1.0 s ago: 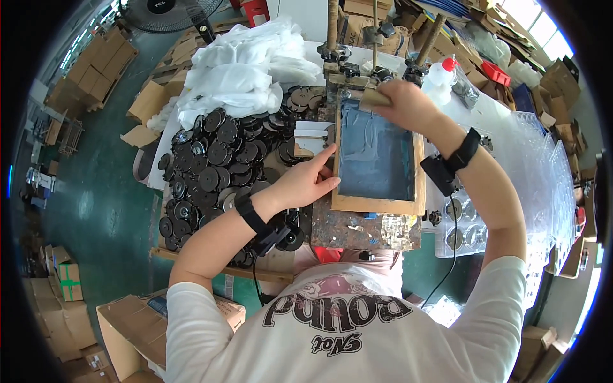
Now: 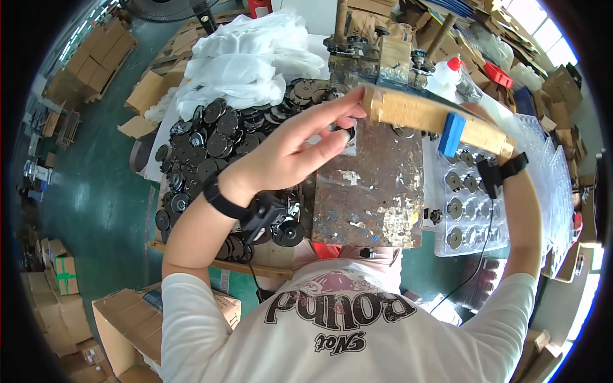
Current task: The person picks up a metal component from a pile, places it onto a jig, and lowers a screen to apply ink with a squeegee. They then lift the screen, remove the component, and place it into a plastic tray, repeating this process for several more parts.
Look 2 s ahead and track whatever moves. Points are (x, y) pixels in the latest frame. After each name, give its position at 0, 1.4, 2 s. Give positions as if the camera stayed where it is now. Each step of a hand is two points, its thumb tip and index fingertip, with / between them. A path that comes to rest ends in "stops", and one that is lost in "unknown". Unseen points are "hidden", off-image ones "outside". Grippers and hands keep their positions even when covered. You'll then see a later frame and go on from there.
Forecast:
wooden screen printing frame: (436, 117) (416, 104) (416, 104)
round dark metal disc: (403, 130) (487, 199) (494, 211)
round dark metal disc: (344, 132) (402, 127) (402, 127)
left hand: (342, 143)/(357, 96) (219, 150)/(216, 131) (262, 129)/(265, 118)
right hand: (453, 115)/(452, 103) (471, 197)/(473, 190) (492, 209)/(487, 208)

